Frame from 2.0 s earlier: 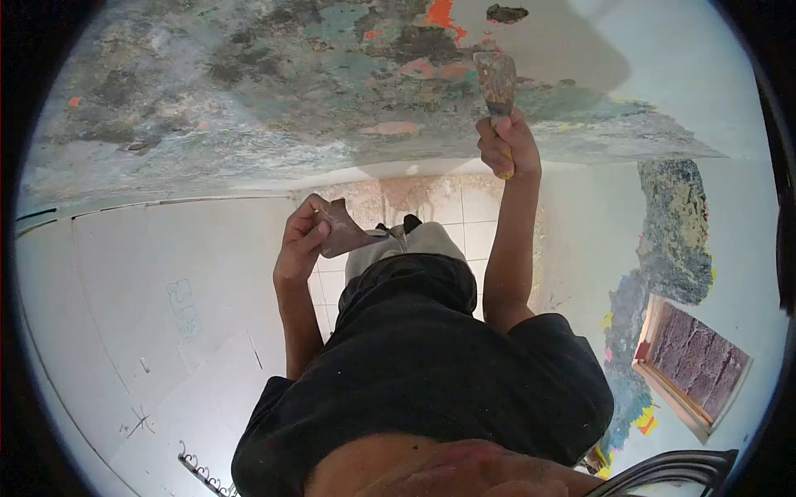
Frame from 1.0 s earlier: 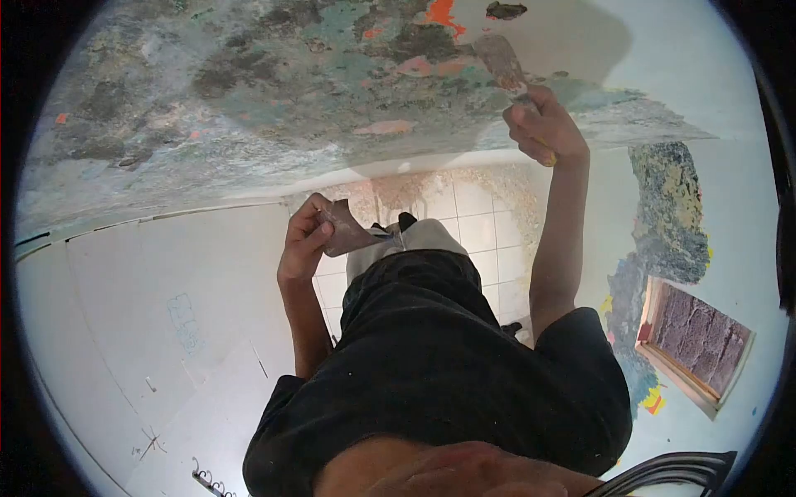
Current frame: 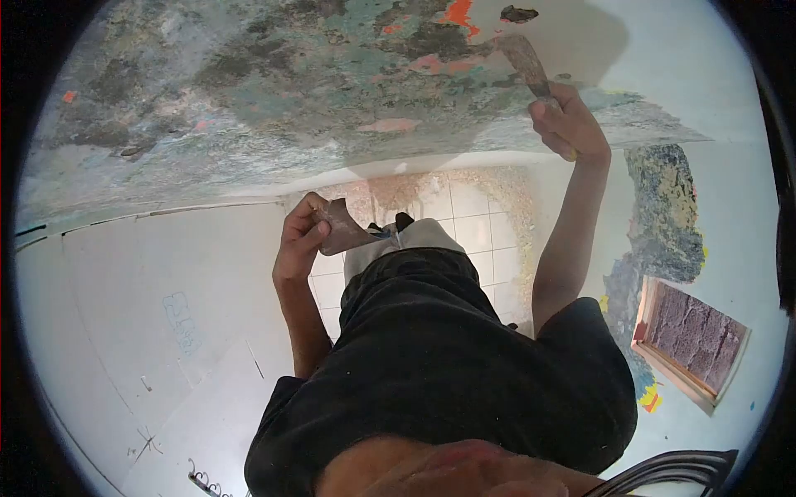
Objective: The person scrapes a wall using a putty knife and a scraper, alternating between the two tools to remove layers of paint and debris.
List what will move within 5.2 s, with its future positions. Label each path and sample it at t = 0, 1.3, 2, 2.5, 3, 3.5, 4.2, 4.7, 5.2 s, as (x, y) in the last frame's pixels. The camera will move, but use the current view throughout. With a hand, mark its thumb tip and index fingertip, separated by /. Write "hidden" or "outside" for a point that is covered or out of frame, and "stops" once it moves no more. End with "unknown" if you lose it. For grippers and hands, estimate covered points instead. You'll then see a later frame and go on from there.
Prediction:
putty knife with yellow handle: (536, 82) (545, 79) (535, 81) (525, 77) (525, 78) (526, 82) stops
brown sandpaper sheet: (342, 230) (344, 228) (353, 209) (358, 214) (351, 212) (356, 207) (357, 210) (366, 206) (367, 209)
left hand: (325, 223)/(324, 215) (328, 222)/(327, 212) (329, 193)/(330, 184) (333, 197)/(333, 188) (328, 198)/(325, 187) (335, 191)/(332, 178) (333, 191)/(331, 180) (347, 186)/(344, 174) (346, 190)/(345, 180)
right hand: (532, 102)/(518, 93) (543, 102)/(532, 95) (533, 106)/(525, 103) (525, 101)/(517, 98) (527, 101)/(525, 106) (519, 107)/(520, 110) (515, 101)/(522, 112) (516, 103)/(510, 107) (513, 106)/(519, 118)

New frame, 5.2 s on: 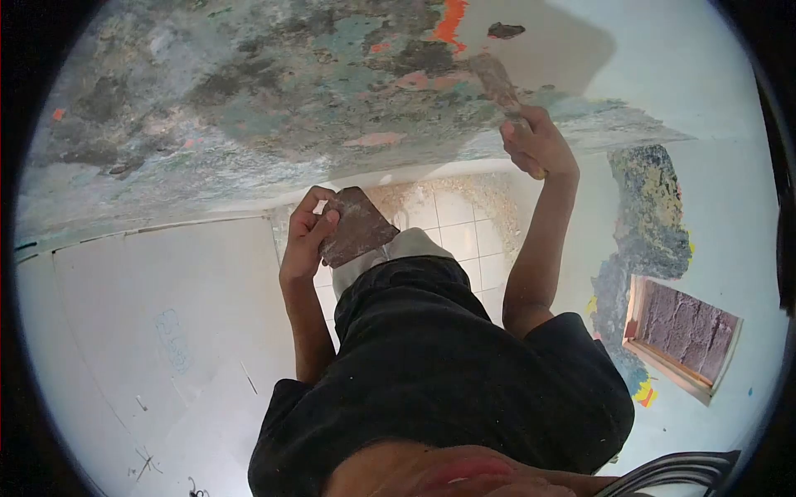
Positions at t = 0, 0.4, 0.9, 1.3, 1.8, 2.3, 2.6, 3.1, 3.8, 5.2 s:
left hand: (336, 208)/(334, 198) (343, 202)/(344, 194) (342, 210)/(341, 200) (345, 209)/(343, 199) (343, 210)/(340, 199) (347, 207)/(344, 196) (345, 210)/(341, 198) (348, 214)/(347, 204) stops

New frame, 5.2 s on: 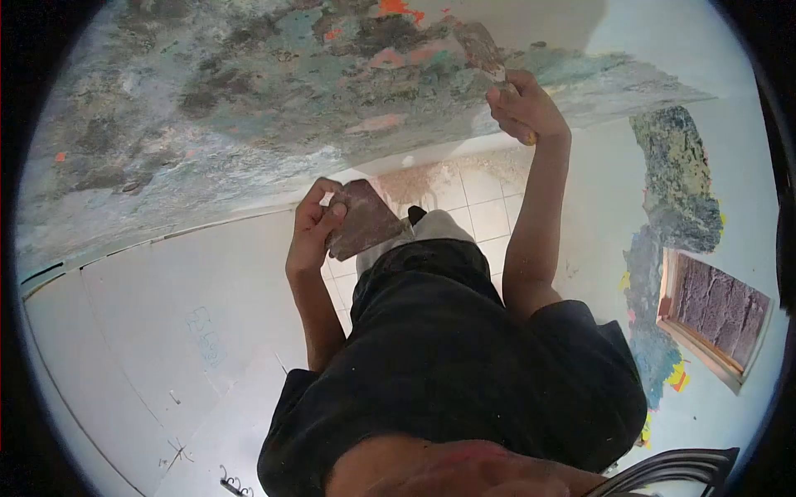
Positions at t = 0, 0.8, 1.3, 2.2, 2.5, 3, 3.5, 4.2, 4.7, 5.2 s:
putty knife with yellow handle: (493, 70) (473, 61) (473, 67) (421, 146) (424, 144) (415, 158) (403, 195) (390, 192) (336, 217) (339, 59)
brown sandpaper sheet: (363, 219) (360, 222) (362, 220) (368, 194) (371, 178) (361, 188) (350, 190) (305, 179) (482, 54) (420, 132)
left hand: (341, 205)/(338, 194) (339, 207)/(336, 196) (342, 203)/(338, 193) (358, 196)/(344, 180) (380, 193)/(357, 149) (359, 198)/(356, 177) (354, 215)/(343, 181) (379, 244)/(380, 224) (346, 225)/(356, 215) (322, 87)/(331, 62)
right hand: (485, 90)/(495, 102) (465, 82)/(474, 90) (463, 87)/(478, 94) (412, 169)/(394, 135) (400, 173)/(415, 174) (382, 176)/(393, 180) (375, 202)/(383, 200) (329, 196)/(333, 182) (591, 131)/(500, 67) (484, 140)/(442, 148)

